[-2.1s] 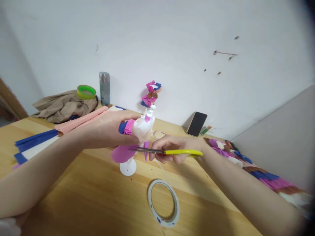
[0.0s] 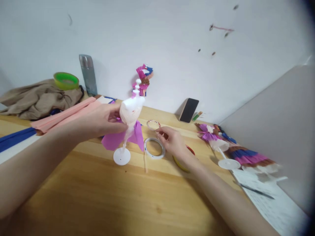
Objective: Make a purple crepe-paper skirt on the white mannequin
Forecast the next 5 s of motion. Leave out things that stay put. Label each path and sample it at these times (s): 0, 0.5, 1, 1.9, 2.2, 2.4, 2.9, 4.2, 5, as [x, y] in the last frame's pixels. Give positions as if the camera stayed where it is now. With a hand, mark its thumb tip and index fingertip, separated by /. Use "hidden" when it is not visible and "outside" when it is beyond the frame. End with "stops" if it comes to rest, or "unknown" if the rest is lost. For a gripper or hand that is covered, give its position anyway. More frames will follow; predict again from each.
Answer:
left hand: [125, 128]/[129, 122] [128, 127]/[132, 122] [134, 124]/[133, 124] [134, 124]/[134, 123] [134, 126]/[135, 123] [134, 127]/[136, 124] [133, 129]/[135, 125] [138, 122]/[140, 121] [136, 127]/[137, 124]
right hand: [159, 133]/[156, 134] [142, 128]/[139, 126] [145, 122]/[140, 121] [141, 123]/[140, 125] [141, 124]/[142, 130] [144, 124]/[145, 130] [144, 122]/[146, 126] [139, 129]/[137, 137] [138, 132]/[140, 139]

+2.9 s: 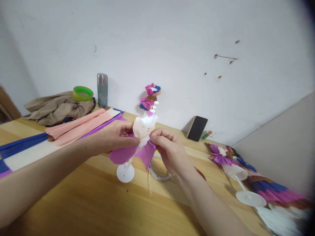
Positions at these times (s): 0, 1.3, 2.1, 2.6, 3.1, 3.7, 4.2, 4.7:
left hand: [140, 145]/[142, 140] [145, 138]/[147, 137] [143, 143]/[144, 139] [143, 145]/[146, 139] [143, 144]/[145, 139] [144, 142]/[149, 136] [143, 140]/[145, 139] [143, 137]/[146, 135]
right hand: [151, 138]/[153, 143] [146, 145]/[144, 154] [145, 148]/[146, 156] [145, 150]/[147, 154] [145, 149]/[145, 153] [147, 147]/[145, 155] [146, 151]/[142, 154] [148, 152]/[143, 152]

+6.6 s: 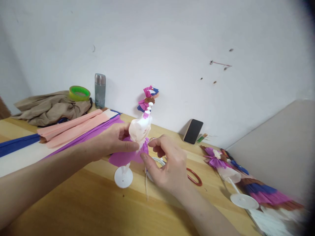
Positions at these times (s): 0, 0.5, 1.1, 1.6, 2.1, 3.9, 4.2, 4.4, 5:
right hand: [145, 151]/[151, 151] [150, 146]/[150, 153] [148, 148]/[150, 157] [155, 148]/[148, 152] [151, 152]/[141, 147] [149, 151]/[142, 152] [150, 150]/[143, 149] [147, 152]/[139, 150] [140, 155]/[132, 146]

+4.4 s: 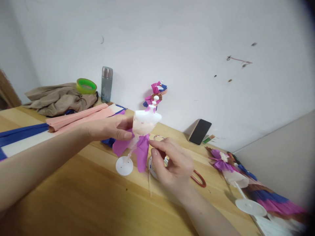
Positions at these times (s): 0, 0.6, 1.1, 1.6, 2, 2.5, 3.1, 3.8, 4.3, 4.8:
white mannequin on a stand: [144, 127] [144, 125] [143, 125] [147, 124] [150, 126] [151, 127] [150, 127] [151, 131] stops
purple crepe-paper skirt: [135, 147] [135, 147] [133, 147] [135, 145] [137, 147] [138, 148] [136, 151] [140, 154] stops
left hand: [136, 137]/[150, 131] [137, 145]/[148, 136] [134, 140]/[142, 140] [141, 138]/[152, 136] [148, 140]/[157, 137] [148, 152]/[157, 134] [147, 144]/[157, 137] [149, 148]/[161, 141] [149, 147]/[158, 142] unknown
right hand: [155, 149]/[147, 146] [147, 152]/[140, 141] [146, 151]/[139, 141] [148, 147]/[143, 140] [149, 143]/[144, 145] [151, 142]/[147, 148] [153, 143]/[149, 149] [151, 142]/[163, 146] [156, 142]/[164, 148] [157, 146]/[158, 155]

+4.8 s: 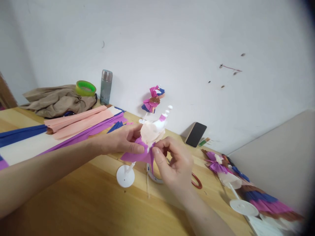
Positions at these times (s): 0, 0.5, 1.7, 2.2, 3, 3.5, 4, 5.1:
white mannequin on a stand: [149, 134] [148, 135] [142, 128] [152, 135] [164, 124] [169, 127] [166, 128] [163, 127]
purple crepe-paper skirt: [139, 154] [139, 157] [139, 150] [147, 149] [155, 144] [158, 145] [156, 146] [153, 146]
right hand: [155, 147]/[156, 156] [155, 147]/[153, 150] [153, 151]/[149, 151] [134, 168]/[140, 174] [142, 159]/[143, 160] [143, 156]/[141, 161] [141, 155]/[143, 164] [166, 146]/[162, 142]

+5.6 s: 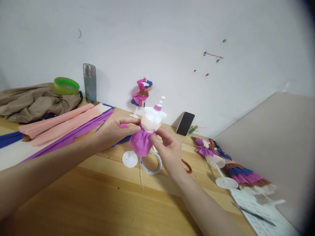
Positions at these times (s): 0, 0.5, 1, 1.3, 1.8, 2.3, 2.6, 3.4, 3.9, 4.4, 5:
white mannequin on a stand: [151, 122] [154, 121] [156, 121] [156, 122] [155, 122] [155, 122] [154, 122] [160, 111] [158, 102] [160, 103] [154, 103]
purple crepe-paper skirt: [142, 142] [144, 142] [145, 139] [145, 140] [143, 140] [145, 142] [146, 142] [149, 131] [151, 123] [155, 121] [149, 124]
left hand: [142, 129]/[146, 127] [151, 131]/[150, 132] [151, 134]/[154, 124] [149, 134]/[148, 132] [148, 131]/[150, 131] [152, 133]/[154, 129] [150, 132]/[151, 131] [143, 121]/[147, 123] [140, 134]/[134, 139] [142, 129]/[136, 126] [138, 126]/[137, 124]
right hand: [150, 134]/[148, 127] [149, 132]/[147, 128] [152, 133]/[149, 128] [153, 134]/[148, 129] [159, 131]/[151, 137] [159, 128]/[151, 129] [158, 128]/[152, 127] [136, 146]/[133, 147] [143, 140]/[139, 140] [148, 138]/[143, 143] [143, 143]/[137, 148]

